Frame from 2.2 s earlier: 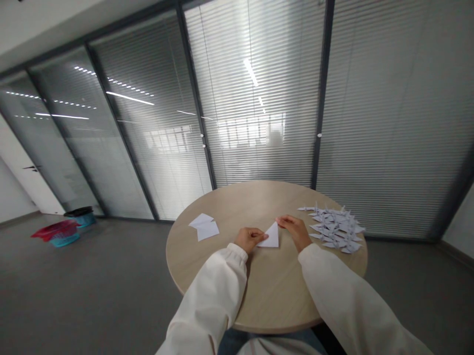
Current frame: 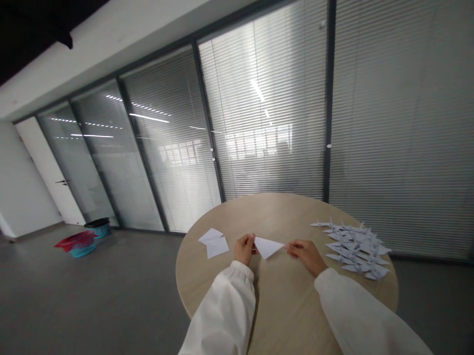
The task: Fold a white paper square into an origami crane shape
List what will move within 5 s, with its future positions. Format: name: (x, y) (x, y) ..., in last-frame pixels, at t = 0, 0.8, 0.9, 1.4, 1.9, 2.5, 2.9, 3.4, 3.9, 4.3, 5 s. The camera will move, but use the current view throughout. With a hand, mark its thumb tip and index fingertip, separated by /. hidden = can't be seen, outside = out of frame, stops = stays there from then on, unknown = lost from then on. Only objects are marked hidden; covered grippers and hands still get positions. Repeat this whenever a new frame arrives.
white paper square: (267, 247) (267, 259) (270, 258) (277, 256) (279, 256) (280, 257) (279, 258) (275, 254) (279, 251) (279, 252) (278, 256)
left hand: (255, 233)/(256, 241) (268, 241)/(269, 246) (270, 243)/(269, 245) (274, 247)/(277, 247) (272, 243)/(278, 246) (273, 243)/(278, 247) (275, 244)/(278, 247) (273, 241)/(276, 245) (274, 241)/(278, 243) (273, 242)/(276, 244) (276, 246)/(274, 245)
right hand: (287, 245)/(286, 251) (278, 260)/(274, 259) (279, 256)/(278, 258) (282, 249)/(282, 253) (283, 248)/(283, 252) (283, 248)/(283, 252) (283, 249)/(283, 252) (281, 250)/(282, 243) (283, 248)/(281, 249) (284, 248)/(282, 250) (281, 252)/(280, 256)

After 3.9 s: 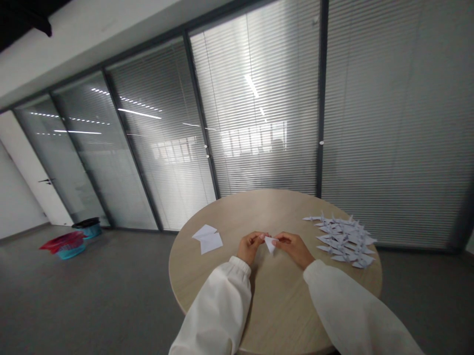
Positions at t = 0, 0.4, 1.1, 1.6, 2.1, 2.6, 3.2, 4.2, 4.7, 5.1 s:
white paper square: (270, 245) (270, 245) (269, 249) (271, 255) (269, 254) (268, 253) (267, 250) (265, 244) (269, 252) (270, 254)
left hand: (265, 235)/(269, 237) (264, 236)/(268, 238) (268, 240)/(266, 239) (273, 246)/(272, 246) (271, 244)/(270, 246) (268, 242)/(267, 246) (268, 240)/(266, 244) (263, 235)/(262, 240) (270, 244)/(269, 246) (271, 245)/(271, 247)
right hand: (274, 242)/(273, 242) (275, 241)/(273, 244) (273, 245)/(272, 250) (272, 249)/(273, 255) (272, 252)/(274, 259) (270, 253)/(274, 262) (271, 254)/(270, 258) (273, 246)/(275, 251) (273, 244)/(272, 246) (275, 245)/(276, 248)

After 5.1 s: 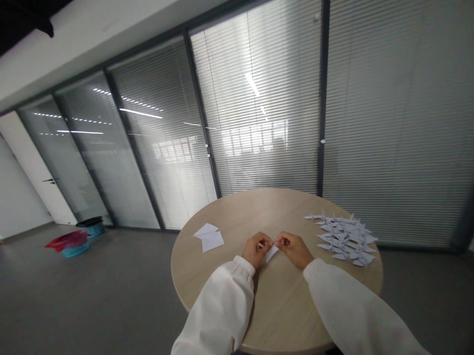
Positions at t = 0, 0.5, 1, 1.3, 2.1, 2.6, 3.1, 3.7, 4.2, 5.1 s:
white paper square: (271, 251) (270, 247) (269, 245) (268, 246) (272, 239) (274, 241) (271, 243) (267, 237) (269, 239) (271, 245)
left hand: (272, 243)/(272, 245) (270, 240)/(269, 243) (269, 237)/(267, 242) (268, 237)/(266, 243) (267, 234)/(270, 236) (269, 237)/(272, 233) (270, 239)/(271, 236) (266, 234)/(265, 236) (268, 237)/(265, 233) (270, 236)/(274, 234)
right hand: (276, 243)/(277, 246) (276, 240)/(277, 242) (277, 237)/(276, 240) (278, 237)/(278, 243) (281, 232)/(280, 239) (281, 231)/(282, 238) (279, 234)/(280, 242) (276, 240)/(275, 244) (275, 242)/(275, 248) (274, 245)/(274, 250)

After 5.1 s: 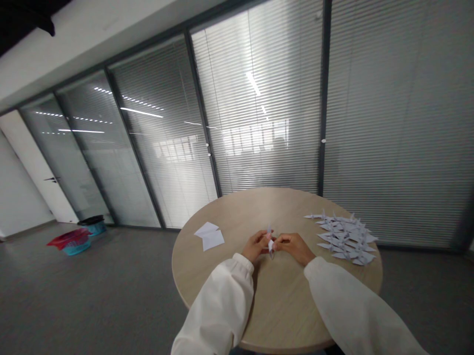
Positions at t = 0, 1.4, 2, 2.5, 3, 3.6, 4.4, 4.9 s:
left hand: (270, 235)/(274, 233) (270, 238)/(276, 238) (268, 233)/(276, 236) (267, 234)/(265, 235) (266, 238)/(265, 239) (267, 238)/(264, 237) (271, 236)/(274, 236) (276, 245)/(274, 239)
right hand: (274, 244)/(273, 249) (274, 243)/(275, 249) (275, 240)/(273, 245) (283, 235)/(281, 236) (283, 247)/(271, 238) (277, 246)/(271, 241) (278, 238)/(279, 239) (276, 237)/(280, 230)

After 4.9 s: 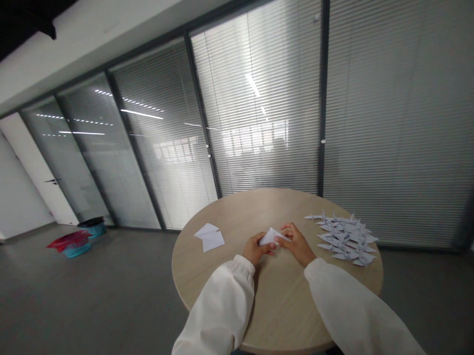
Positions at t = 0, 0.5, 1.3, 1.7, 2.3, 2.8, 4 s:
white paper square: (273, 237) (275, 244) (269, 243) (268, 245) (267, 249) (265, 253) (273, 231)
left hand: (277, 246)/(275, 240) (279, 253)/(277, 249) (270, 238)/(267, 237) (269, 236)/(267, 238) (266, 232)/(267, 236) (263, 230)/(267, 237) (267, 234)/(268, 243)
right hand: (277, 238)/(280, 231) (277, 238)/(276, 240) (276, 240)/(277, 245) (275, 245)/(278, 251) (273, 248)/(278, 254) (271, 254)/(277, 259) (279, 236)/(282, 244)

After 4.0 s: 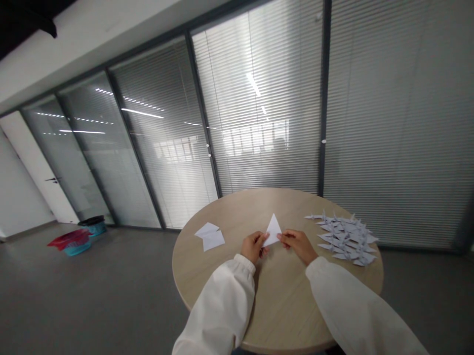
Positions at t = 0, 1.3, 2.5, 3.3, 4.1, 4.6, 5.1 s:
white paper square: (273, 231) (277, 226) (271, 234) (272, 235) (273, 237) (271, 234) (266, 237)
left hand: (267, 234)/(268, 243) (267, 233)/(266, 239) (267, 234)/(267, 237) (276, 245)/(273, 231) (277, 248)/(272, 230) (270, 236)/(271, 228) (262, 230)/(265, 233)
right hand: (279, 235)/(282, 243) (282, 232)/(282, 238) (278, 237)/(281, 245) (277, 239)/(281, 246) (278, 237)/(281, 244) (278, 237)/(283, 244) (279, 240)/(278, 223)

